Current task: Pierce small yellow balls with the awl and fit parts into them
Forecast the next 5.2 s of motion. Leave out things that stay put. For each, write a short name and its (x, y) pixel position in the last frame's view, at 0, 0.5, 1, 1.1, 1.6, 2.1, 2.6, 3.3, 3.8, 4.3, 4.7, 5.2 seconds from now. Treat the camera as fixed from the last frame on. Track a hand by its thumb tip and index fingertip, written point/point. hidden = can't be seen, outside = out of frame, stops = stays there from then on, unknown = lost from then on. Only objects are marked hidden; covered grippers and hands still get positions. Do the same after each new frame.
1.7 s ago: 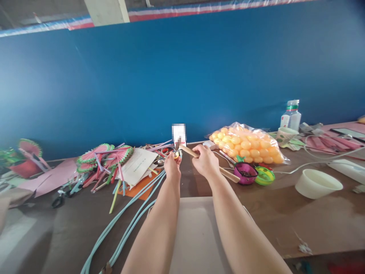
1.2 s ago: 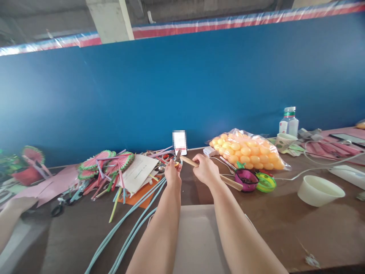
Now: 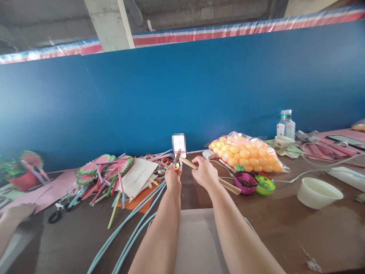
small hammer with wooden handle: (194, 166) (193, 167) (193, 168) (192, 168) (194, 167) (195, 175) stops
small yellow ball with metal fitting: (177, 166) (177, 167) (177, 168) (177, 167) (176, 167) (177, 165) (184, 164) (188, 165) (186, 166) stops
left hand: (173, 164)/(173, 163) (172, 164)/(173, 164) (172, 164)/(173, 164) (172, 164)/(173, 165) (172, 164)/(173, 165) (171, 164)/(174, 164) (180, 160)/(182, 161) (188, 160)/(188, 160) (184, 159)/(186, 161) (179, 159)/(186, 162) (179, 159)/(187, 164) (179, 158)/(187, 165)
right hand: (196, 169)/(193, 164) (196, 170)/(193, 165) (196, 170)/(192, 165) (196, 171)/(192, 166) (197, 170)/(194, 164) (194, 176)/(197, 174) (190, 162)/(188, 162) (188, 162)/(186, 163) (187, 162)/(185, 163) (186, 166)/(186, 162) (185, 166)/(186, 160) (184, 168)/(183, 162)

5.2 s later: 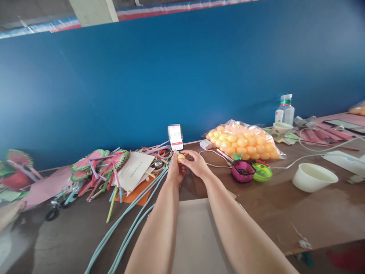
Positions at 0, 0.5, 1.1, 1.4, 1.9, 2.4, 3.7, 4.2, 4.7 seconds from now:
right hand: (181, 159)/(180, 154) (186, 156)/(183, 155) (187, 156)/(185, 156) (189, 157)/(185, 156) (188, 160)/(187, 158) (187, 157)/(186, 156) (182, 154)/(185, 155) stops

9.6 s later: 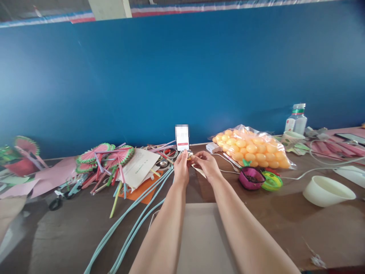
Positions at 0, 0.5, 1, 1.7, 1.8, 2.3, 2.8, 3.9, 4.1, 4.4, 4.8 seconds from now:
small hammer with wooden handle: (201, 171) (201, 171) (201, 171) (198, 167) (198, 162) stops
small yellow ball with metal fitting: (190, 158) (188, 157) (189, 159) (178, 160) stops
left hand: (186, 151)/(190, 154) (183, 149)/(188, 152) (186, 151)/(190, 154) (172, 155)/(175, 157) stops
right hand: (191, 157)/(195, 158) (193, 156)/(195, 158) (191, 154)/(194, 160) (198, 170)/(199, 165) (199, 165)/(198, 160) (196, 161)/(194, 156) stops

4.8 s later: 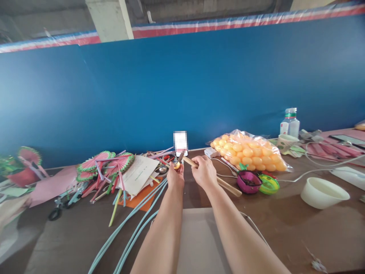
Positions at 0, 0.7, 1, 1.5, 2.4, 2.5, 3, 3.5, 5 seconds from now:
small hammer with wooden handle: (196, 165) (199, 172) (196, 173) (197, 174) hidden hidden hidden hidden hidden
small yellow ball with metal fitting: (177, 166) (176, 166) (180, 162) (188, 162) (189, 163) (189, 163) (189, 164) (188, 164) (185, 165)
left hand: (171, 162)/(174, 163) (171, 163)/(174, 164) (175, 160)/(179, 161) (184, 158)/(187, 156) (186, 159)/(188, 157) (186, 159)/(188, 158) (186, 158)/(188, 157) (186, 159)/(188, 158) (182, 159)/(184, 161)
right hand: (196, 166)/(192, 162) (200, 175)/(200, 171) (195, 173)/(195, 171) (191, 160)/(189, 157) (191, 162)/(190, 159) (191, 161)/(190, 159) stops

